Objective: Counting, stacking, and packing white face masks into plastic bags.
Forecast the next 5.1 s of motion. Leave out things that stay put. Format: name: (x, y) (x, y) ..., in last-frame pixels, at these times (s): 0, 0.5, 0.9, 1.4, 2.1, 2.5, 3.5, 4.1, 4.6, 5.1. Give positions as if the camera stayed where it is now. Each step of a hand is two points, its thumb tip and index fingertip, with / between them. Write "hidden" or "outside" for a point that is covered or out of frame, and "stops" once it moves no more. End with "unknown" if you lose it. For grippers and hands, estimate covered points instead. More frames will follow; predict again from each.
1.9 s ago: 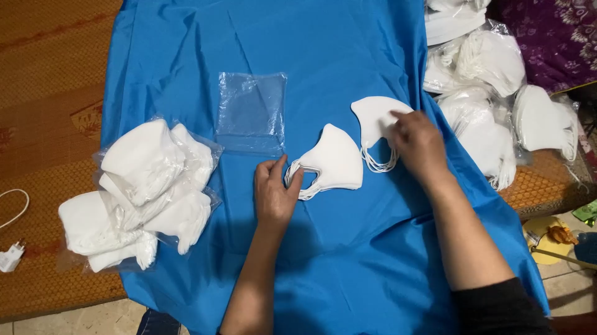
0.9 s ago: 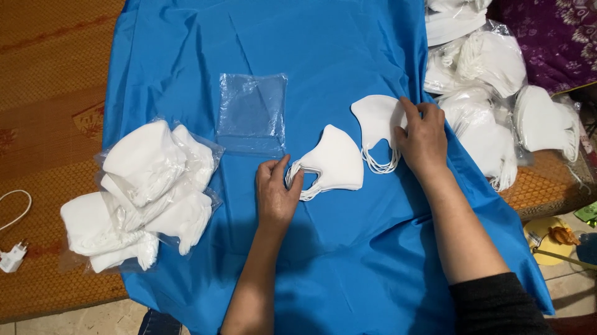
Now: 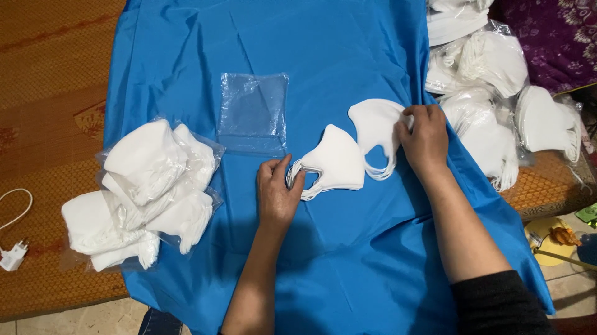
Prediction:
white face mask: (377, 121) (397, 127) (362, 152) (334, 153) (332, 155) (335, 159) stops
left hand: (302, 174)/(289, 156) (302, 172)/(291, 155) (327, 195)/(313, 152) (291, 170)/(289, 152) (296, 176)/(292, 161) (303, 172)/(288, 156) (304, 173)/(292, 155) (304, 173)/(292, 155) (304, 176)/(293, 156) (312, 176)/(300, 153)
right hand: (403, 123)/(410, 112) (429, 127)/(429, 120) (394, 157)/(385, 143) (358, 158)/(353, 145) (355, 161)/(347, 151) (406, 126)/(411, 103) (402, 129)/(403, 104) (402, 131)/(406, 113) (401, 131)/(406, 124) (406, 133)/(413, 129)

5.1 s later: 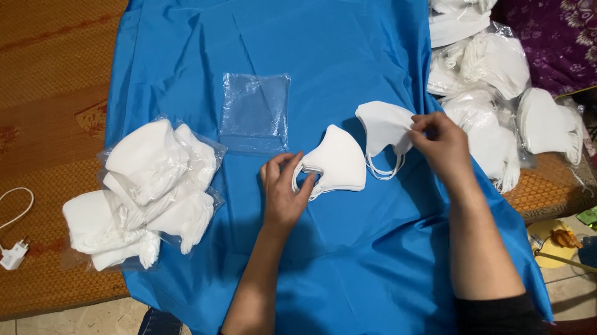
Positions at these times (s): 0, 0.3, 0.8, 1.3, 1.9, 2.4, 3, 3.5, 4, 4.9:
white face mask: (386, 126) (370, 137) (335, 151) (336, 156) (336, 157) (339, 158) (339, 158) hidden hidden hidden
white face mask: hidden hidden (387, 124) (387, 124) (387, 124) (387, 124) (381, 127) (358, 154) (335, 155) hidden
left hand: (313, 176)/(302, 154) (345, 199)/(327, 154) (293, 170)/(293, 151) (298, 171)/(293, 156) (297, 175)/(293, 160) (307, 174)/(295, 154) (309, 174)/(297, 153) (325, 195)/(304, 147) (296, 170)/(291, 149) (332, 154)/(308, 141)
right hand: (408, 134)/(415, 130) (386, 154)/(397, 147) (359, 162)/(353, 151) (361, 170)/(352, 158) (361, 173)/(352, 160) (414, 127)/(417, 101) (409, 122)/(410, 117) (395, 152)/(398, 137) (366, 169)/(360, 154) (358, 170)/(367, 141)

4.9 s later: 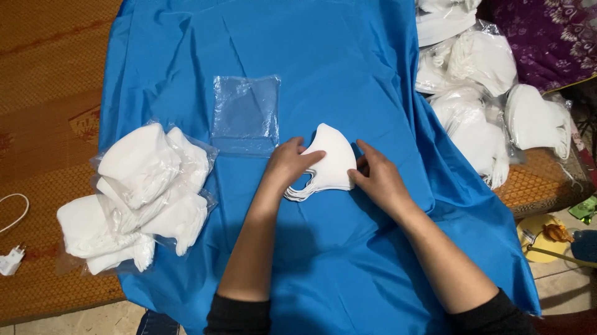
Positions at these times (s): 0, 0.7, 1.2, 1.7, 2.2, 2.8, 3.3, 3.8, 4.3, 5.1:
neat stack of white face masks: (328, 161) (333, 178) (339, 181) (339, 180) (329, 179) (335, 175) (327, 183) (333, 184) (337, 181) (335, 187)
clear plastic bag: (245, 115) (245, 115) (245, 115) (245, 115) (245, 115) (245, 115) (248, 115) (339, 133) (326, 141) (312, 145)
left hand: (325, 154)/(302, 142) (331, 191)/(318, 172) (338, 191)/(324, 167) (340, 190)/(326, 170) (335, 187)/(319, 177) (298, 207)/(294, 179) (247, 159)/(244, 145) (292, 166)/(295, 154) (302, 181)/(301, 157) (304, 178)/(305, 171)
right hand: (351, 170)/(359, 141) (344, 198)/(341, 156) (345, 192)/(348, 151) (348, 191)/(358, 149) (339, 205)/(342, 156) (350, 181)/(353, 143) (344, 186)/(345, 152) (348, 188)/(345, 153) (354, 185)/(349, 150) (349, 184)/(335, 155)

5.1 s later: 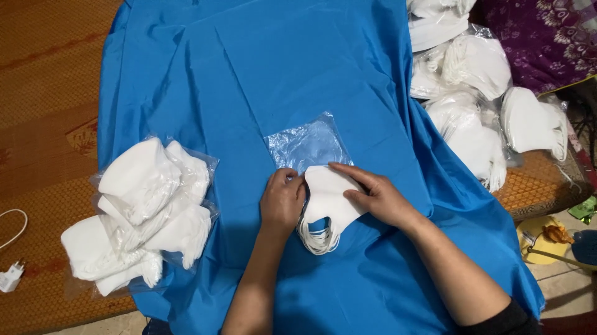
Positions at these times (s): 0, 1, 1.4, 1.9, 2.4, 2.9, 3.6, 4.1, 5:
neat stack of white face masks: (330, 198) (324, 199) (318, 192) (318, 182) (319, 163) (306, 140) (300, 133) stops
clear plastic bag: (309, 152) (314, 149) (309, 147) (306, 146) (304, 139) (294, 135) stops
left hand: (301, 185)/(303, 178) (310, 191)/(277, 169) (310, 183)/(301, 179) (300, 177)/(302, 180) (294, 183)/(293, 173) (298, 188)/(283, 170) (297, 192)/(272, 163) (299, 173)/(301, 155) (302, 175)/(279, 152)
right hand: (346, 192)/(331, 163) (337, 191)/(326, 177) (329, 234)/(321, 177) (342, 183)/(323, 168) (342, 167)/(310, 153) (319, 155)/(294, 135) (309, 154)/(288, 129) (315, 164)/(310, 135) (307, 169)/(311, 136)

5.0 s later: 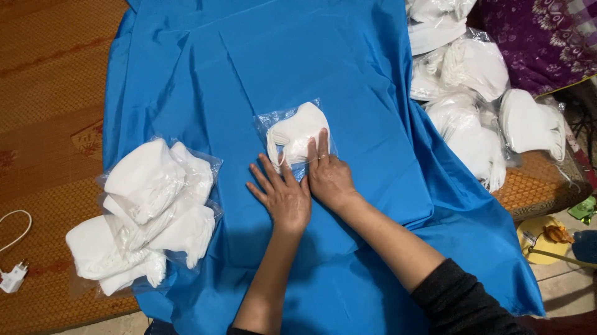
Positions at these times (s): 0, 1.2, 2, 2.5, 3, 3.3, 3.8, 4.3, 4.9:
neat stack of white face masks: (299, 134) (302, 136) (303, 138) (301, 138) (301, 148) (303, 147) (277, 161) (110, 218) (106, 220)
clear plastic bag: (297, 137) (298, 140) (300, 142) (297, 141) (296, 148) (299, 147) (276, 161) (110, 218) (106, 220)
left hand: (304, 177)/(281, 155) (296, 176)/(272, 152) (282, 175)/(285, 172) (297, 204)/(282, 174) (277, 176)/(272, 182) (282, 172)/(269, 170) (268, 187)/(269, 191) (147, 247)/(113, 226) (279, 191)/(279, 171)
right hand: (309, 172)/(312, 140) (321, 193)/(306, 168) (340, 188)/(319, 171) (333, 171)/(329, 169) (331, 155)/(334, 162) (331, 154)/(336, 162) (343, 156)/(343, 158) (364, 149)/(360, 148) (471, 121)/(489, 103)

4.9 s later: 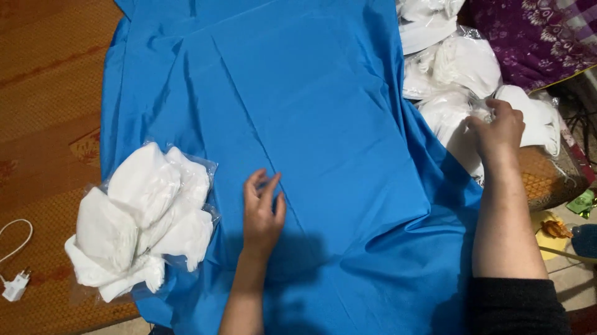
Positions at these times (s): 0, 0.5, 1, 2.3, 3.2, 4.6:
loose bundle of white face masks: (469, 146) (471, 146) (464, 146) (513, 137) (319, 186) (375, 141)
clear plastic bag: hidden (480, 125) (473, 125) (552, 102) (285, 157) (240, 139)
left hand: (280, 194)/(280, 175) (287, 193)/(288, 178) (288, 193)/(289, 177) (293, 195)/(291, 175) (300, 187)/(295, 172) (274, 185)/(269, 170)
right hand: (472, 119)/(489, 101) (450, 139)/(468, 105) (455, 142)/(466, 100) (509, 152)/(525, 138) (335, 195)/(340, 147) (391, 131)/(394, 109)

